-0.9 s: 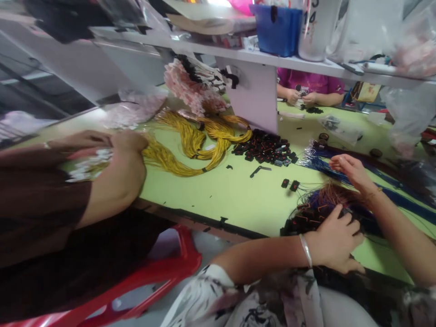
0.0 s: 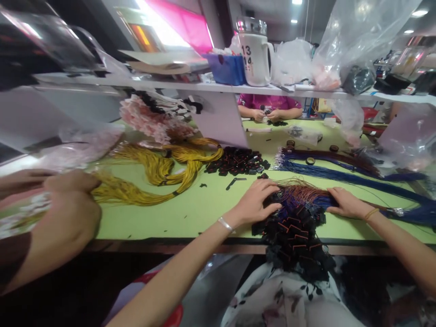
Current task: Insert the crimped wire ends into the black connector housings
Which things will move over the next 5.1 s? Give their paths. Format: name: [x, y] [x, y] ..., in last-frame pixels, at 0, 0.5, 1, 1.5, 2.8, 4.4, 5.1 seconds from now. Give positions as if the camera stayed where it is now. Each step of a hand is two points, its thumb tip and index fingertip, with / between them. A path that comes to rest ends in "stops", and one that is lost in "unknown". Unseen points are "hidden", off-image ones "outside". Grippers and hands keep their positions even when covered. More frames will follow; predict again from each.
wire harness bundle with black connectors: [301, 205] [298, 201] [301, 195] [316, 157] [294, 187] [291, 189] [287, 188]
large black tape roll: [310, 161] [310, 161] [310, 161] hidden [320, 157] [318, 182] [309, 182]
left hand: [282, 209]/[285, 196] [313, 246]/[316, 240] [350, 280]/[347, 255] [366, 210]/[354, 182] [300, 182]/[308, 171] [309, 182]/[307, 179] [307, 182]/[307, 182]
right hand: [328, 209]/[327, 192] [335, 219]/[334, 215] [341, 204]/[340, 203] [371, 189]/[368, 178] [321, 153]/[317, 160] [318, 173]/[317, 178] [312, 181]/[314, 183]

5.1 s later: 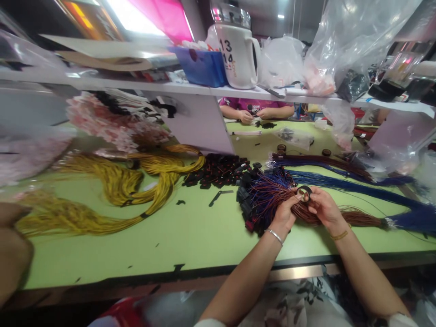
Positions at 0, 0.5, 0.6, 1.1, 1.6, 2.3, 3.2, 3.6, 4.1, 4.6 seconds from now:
left hand: [303, 196]/[303, 196] [304, 198]/[301, 186] [304, 198]/[301, 187] [304, 198]/[299, 185] [301, 196]/[298, 187] [301, 193]/[300, 192] [296, 194]/[295, 196] [298, 194]/[297, 192] [294, 200]/[295, 189] [288, 201]/[293, 190]
right hand: [309, 196]/[310, 197] [308, 186]/[307, 187] [307, 186]/[306, 187] [305, 190]/[301, 188] [310, 186]/[305, 190] [308, 191]/[306, 191] [301, 201]/[296, 194] [305, 193]/[301, 189] [336, 156]/[335, 156] [324, 153]/[324, 154]

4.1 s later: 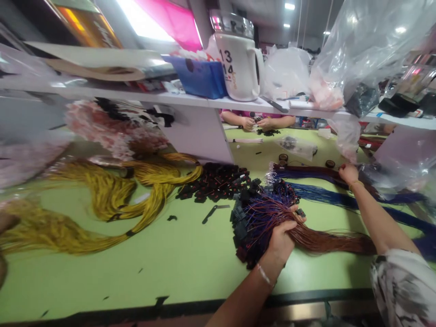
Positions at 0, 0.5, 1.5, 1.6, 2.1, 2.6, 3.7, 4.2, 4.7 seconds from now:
large black tape roll: [300, 213] [300, 212] [314, 220] [314, 221] [312, 223] [317, 231] [307, 235] [289, 277] [328, 243]
left hand: [296, 222]/[298, 209] [290, 224]/[296, 208] [308, 226]/[302, 220] [308, 226]/[302, 221] [304, 225]/[299, 220] [304, 225]/[300, 219] [300, 224]/[300, 221] [305, 223]/[303, 227] [302, 230]/[305, 225]
right hand: [341, 169]/[340, 168] [328, 165]/[329, 165] [302, 211]/[308, 218] [302, 212]/[307, 219] [305, 223]/[308, 224] [305, 226]/[313, 230] [303, 223]/[306, 224] [288, 277]/[294, 275] [332, 234]/[336, 235]

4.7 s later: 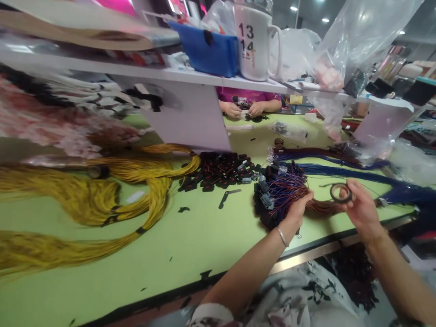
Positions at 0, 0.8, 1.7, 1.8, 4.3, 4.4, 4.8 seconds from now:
wire harness bundle with black connectors: [292, 194] [293, 197] [291, 205] [291, 205] hidden hidden hidden
large black tape roll: [341, 193] [318, 224] [334, 194] [340, 202] [330, 160] stops
right hand: [344, 185]/[345, 187] [312, 216]/[313, 214] [320, 188]/[325, 189] [323, 194]/[326, 197] unknown

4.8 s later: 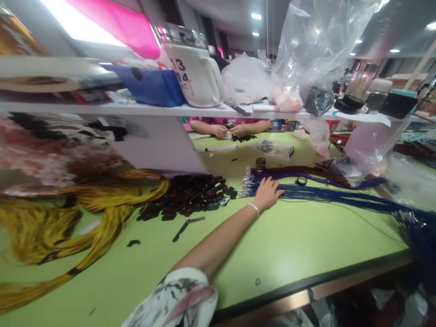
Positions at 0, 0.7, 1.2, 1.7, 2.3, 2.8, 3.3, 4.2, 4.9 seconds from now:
black tape roll: [260, 162] [260, 162] [260, 162] [260, 162] [260, 162] [260, 162] [260, 162] [260, 162] [263, 175]
thin, nearly empty tape roll: hidden hidden hidden hidden [248, 192] [248, 192] [254, 201] [244, 188] [244, 178]
small black tape roll: [326, 164] [326, 164] [326, 164] [326, 164] [326, 164] [307, 170] [290, 175] stops
dark teal-blue wire bundle: [324, 195] [313, 206] [303, 214] [297, 247] stops
violet-blue wire bundle: [320, 180] [320, 180] [302, 194] [296, 197] [288, 220] [293, 221] stops
brown wire bundle: [305, 171] [305, 171] [305, 171] [300, 172] [304, 201] [298, 200] [302, 199] stops
left hand: [284, 192]/[280, 184] [270, 201]/[265, 205] [267, 210]/[268, 196] [276, 208]/[271, 192] [266, 231]/[258, 228] [246, 203]/[245, 208] [251, 204]/[259, 196] [241, 193]/[246, 189] [247, 182]/[248, 178]

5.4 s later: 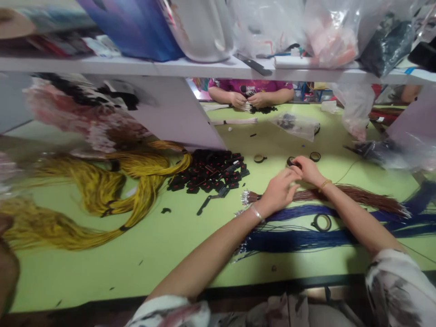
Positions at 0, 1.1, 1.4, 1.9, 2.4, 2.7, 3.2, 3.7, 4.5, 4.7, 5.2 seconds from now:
large black tape roll: [322, 222] [335, 219] [338, 211] [339, 213] [337, 212] [364, 207] [388, 237] [411, 236] [400, 242] [395, 236] [385, 230]
black tape roll: [292, 162] [293, 165] [294, 165] [291, 161] [281, 151] stops
dark teal-blue wire bundle: [317, 240] [317, 240] [317, 240] [317, 240] [317, 240] [317, 240] [317, 240] [342, 233] [345, 222] stops
left hand: [299, 187]/[302, 183] [321, 199]/[317, 199] [295, 171]/[293, 171] [284, 168]/[287, 166] [275, 158]/[278, 158] [294, 161]/[292, 158] [386, 219]/[366, 192] [377, 225]/[378, 209] unknown
right hand: [292, 167]/[291, 166] [333, 209]/[327, 205] [339, 205]/[335, 203] [340, 210]/[335, 208] [341, 207]/[335, 206] [374, 203]/[368, 200] [391, 228]/[387, 228] [423, 231]/[421, 229] [416, 239]/[413, 237] [411, 234]/[409, 233] [397, 232]/[397, 230]

